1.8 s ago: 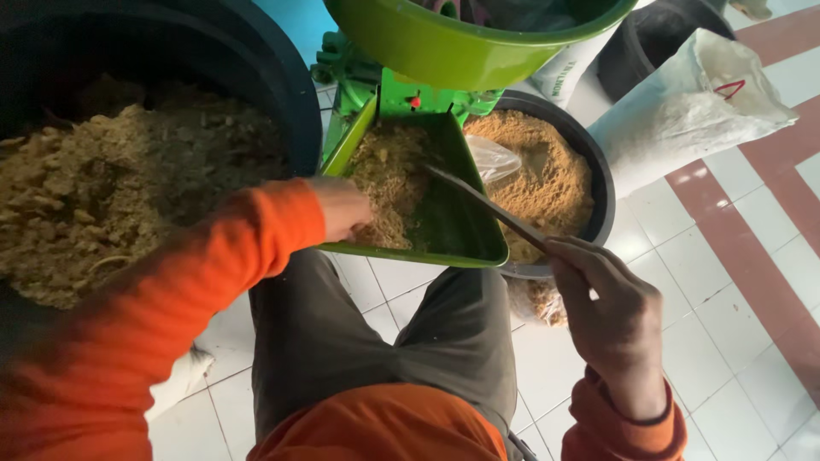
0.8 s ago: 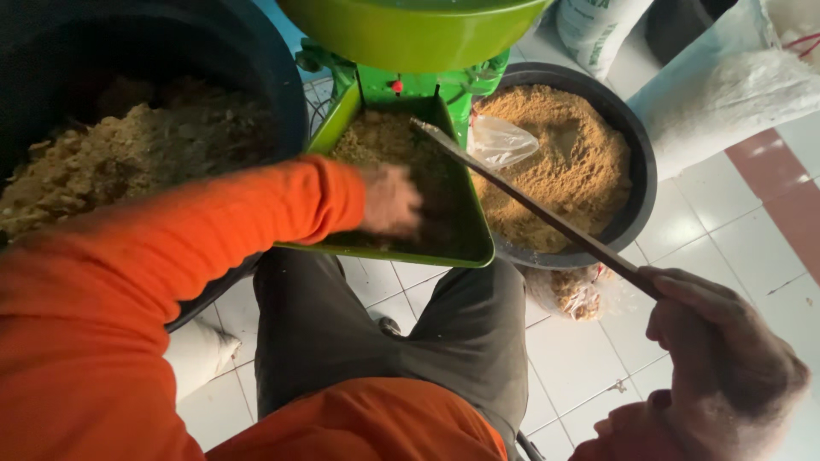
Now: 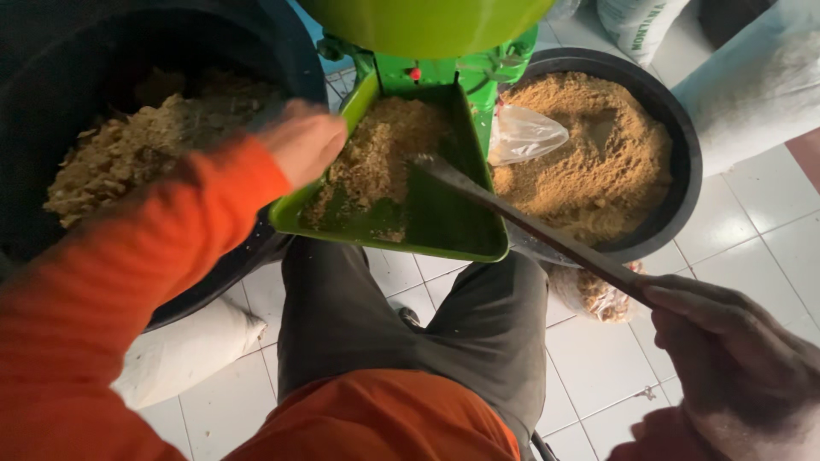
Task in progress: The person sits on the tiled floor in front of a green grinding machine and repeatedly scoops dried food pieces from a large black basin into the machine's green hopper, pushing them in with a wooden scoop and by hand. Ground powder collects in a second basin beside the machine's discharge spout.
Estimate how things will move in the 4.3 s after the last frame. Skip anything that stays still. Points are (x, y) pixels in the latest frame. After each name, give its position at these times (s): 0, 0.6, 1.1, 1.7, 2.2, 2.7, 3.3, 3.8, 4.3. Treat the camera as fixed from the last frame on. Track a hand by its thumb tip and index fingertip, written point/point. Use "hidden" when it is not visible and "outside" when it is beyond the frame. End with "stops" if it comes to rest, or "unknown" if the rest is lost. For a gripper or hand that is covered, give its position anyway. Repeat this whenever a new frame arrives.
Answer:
long wooden spatula: (553, 236) (461, 214) (253, 64) (225, 64) (217, 68) (235, 70) (375, 92) (482, 198) (451, 159)
left hand: (336, 140)/(329, 147) (419, 215)/(426, 192) (292, 117)/(299, 117) (265, 110)/(272, 104) (257, 118)/(266, 117) (269, 120)/(275, 117) (357, 153)/(354, 148) (399, 151)/(402, 132) (401, 133)/(403, 132)
right hand: (648, 337)/(657, 298) (503, 246)/(518, 220) (384, 236)/(370, 241) (302, 225)/(284, 228) (329, 238)/(310, 228) (375, 147)/(372, 145) (364, 181)/(390, 120) (535, 207)/(582, 221) (466, 187)/(500, 185)

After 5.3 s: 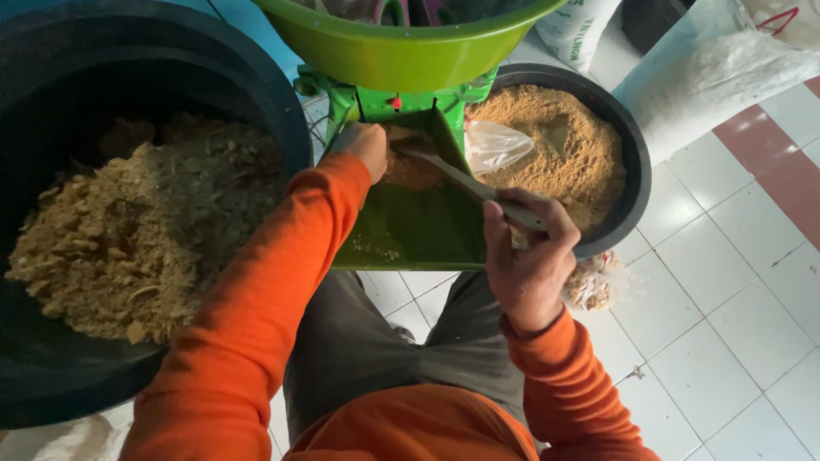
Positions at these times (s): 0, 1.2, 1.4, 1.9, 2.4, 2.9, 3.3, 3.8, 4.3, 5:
long wooden spatula: (477, 188) (480, 202) (464, 193) (495, 229) (454, 210) (447, 199) (452, 193) (488, 233) (447, 191) (399, 204)
left hand: (389, 156)/(387, 152) (390, 162)/(391, 158) (376, 163)/(376, 158) (380, 156)/(385, 160) (374, 155)/(377, 159) (377, 151)/(387, 141) (381, 157)/(381, 152) (382, 149)/(385, 145) (371, 187)/(368, 188) (363, 143)/(365, 128)
right hand: (493, 215)/(542, 206) (481, 214)/(521, 219) (472, 218)/(504, 219) (531, 259)/(576, 268) (467, 238)/(492, 239) (460, 232)/(482, 227) (469, 227)/(487, 223) (523, 260)/(543, 256) (463, 233)/(476, 227) (408, 253)/(423, 250)

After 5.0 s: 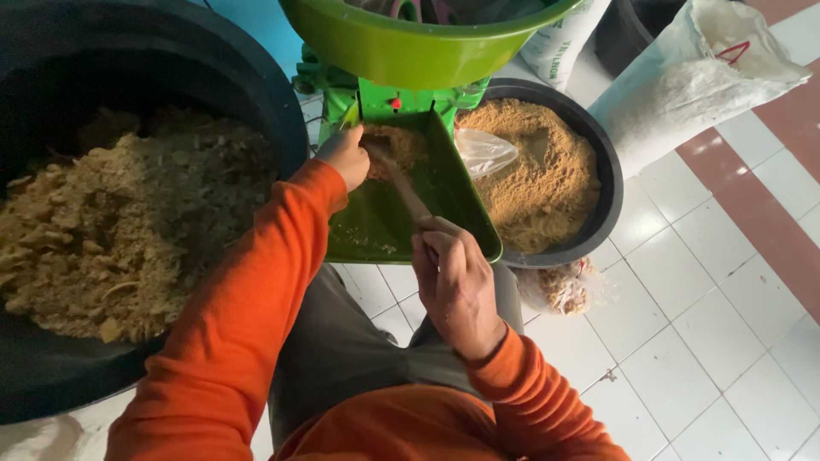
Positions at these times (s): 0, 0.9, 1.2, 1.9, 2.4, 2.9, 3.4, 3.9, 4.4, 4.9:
long wooden spatula: (410, 199) (475, 221) (449, 198) (459, 218) (406, 193) (441, 207) (451, 201) (415, 218) (424, 189) (480, 238)
left hand: (361, 148)/(363, 135) (392, 138)/(402, 124) (373, 147)/(379, 134) (374, 136)/(377, 124) (368, 143)/(371, 129) (372, 161)/(375, 153) (371, 151)/(373, 140) (373, 136)/(367, 106) (375, 152)/(382, 140) (375, 136)/(381, 130)
right hand: (417, 246)/(433, 242) (498, 258)/(514, 254) (460, 237)/(469, 232) (493, 256)/(512, 253) (412, 238)/(421, 230) (461, 250)/(471, 244) (458, 236)/(468, 230) (441, 256)/(446, 248) (433, 227)/(438, 218) (541, 288)/(561, 286)

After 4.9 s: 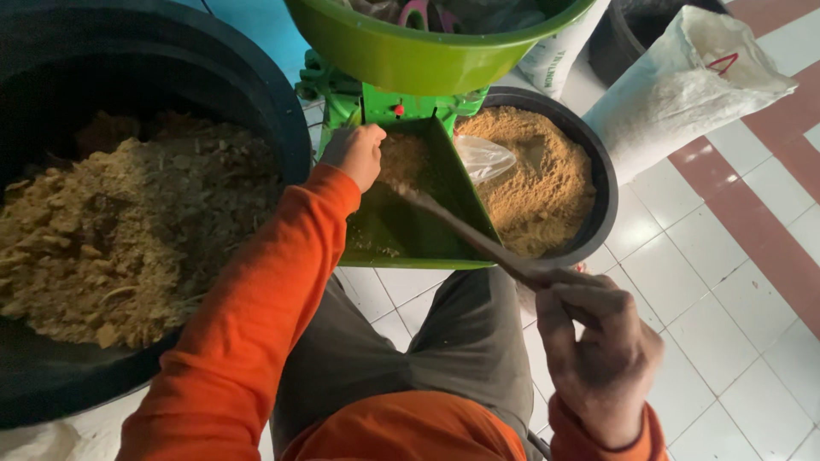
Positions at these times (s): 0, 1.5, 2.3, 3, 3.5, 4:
long wooden spatula: (484, 243) (463, 219) (476, 223) (450, 198) (439, 207) (438, 192)
left hand: (377, 143)/(383, 137) (379, 168)/(377, 170) (378, 207)/(377, 191) (344, 223)/(345, 190) (370, 226)/(366, 196) (378, 234)/(368, 203)
right hand: (544, 292)/(564, 290) (475, 252)/(483, 247) (512, 262)/(523, 259) (478, 234)/(487, 224) (458, 232)/(465, 229) (465, 238)/(465, 226)

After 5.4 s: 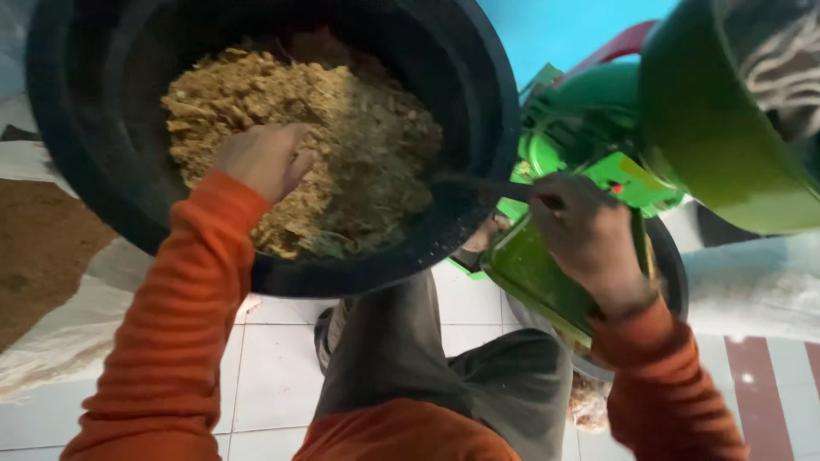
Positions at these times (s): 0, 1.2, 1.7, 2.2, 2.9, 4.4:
black bowl with red interior: hidden (289, 30) (314, 37) (214, 95) (195, 104) (407, 135)
left hand: (309, 155)/(299, 132) (299, 182)/(291, 158) (287, 162)/(271, 131) (229, 113)/(192, 81) (185, 103)/(151, 68) (420, 106)/(395, 42)
right hand: (545, 207)/(546, 197) (304, 26)/outside (329, 38)/outside (245, 126)/(195, 83) (205, 121)/(173, 90) (406, 107)/(389, 111)

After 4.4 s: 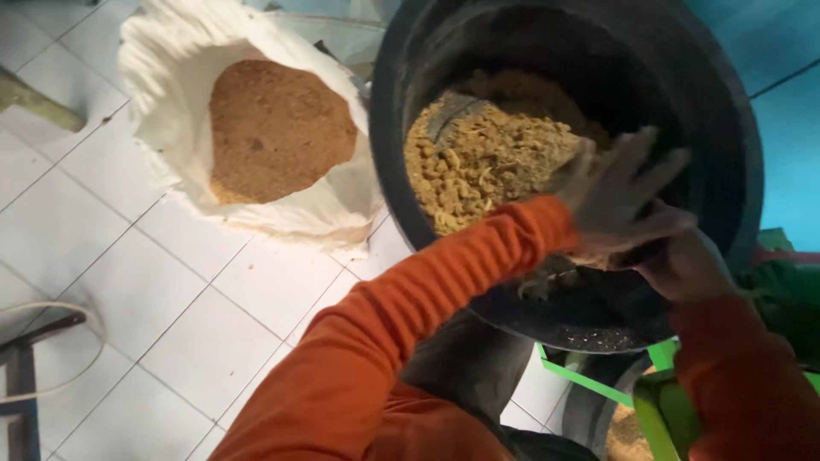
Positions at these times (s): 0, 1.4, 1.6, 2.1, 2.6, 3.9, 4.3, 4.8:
black bowl with red interior: (621, 230) (664, 231) (657, 228) (658, 228) (662, 227) outside outside outside
white woven sack with red print: (256, 128) hidden (285, 156) (287, 156) (285, 151) (487, 357) stops
right hand: (642, 209)/(617, 200) (711, 238)/(683, 222) (691, 241)/(677, 221) (706, 232)/(671, 216) (710, 230)/(673, 210) outside outside outside

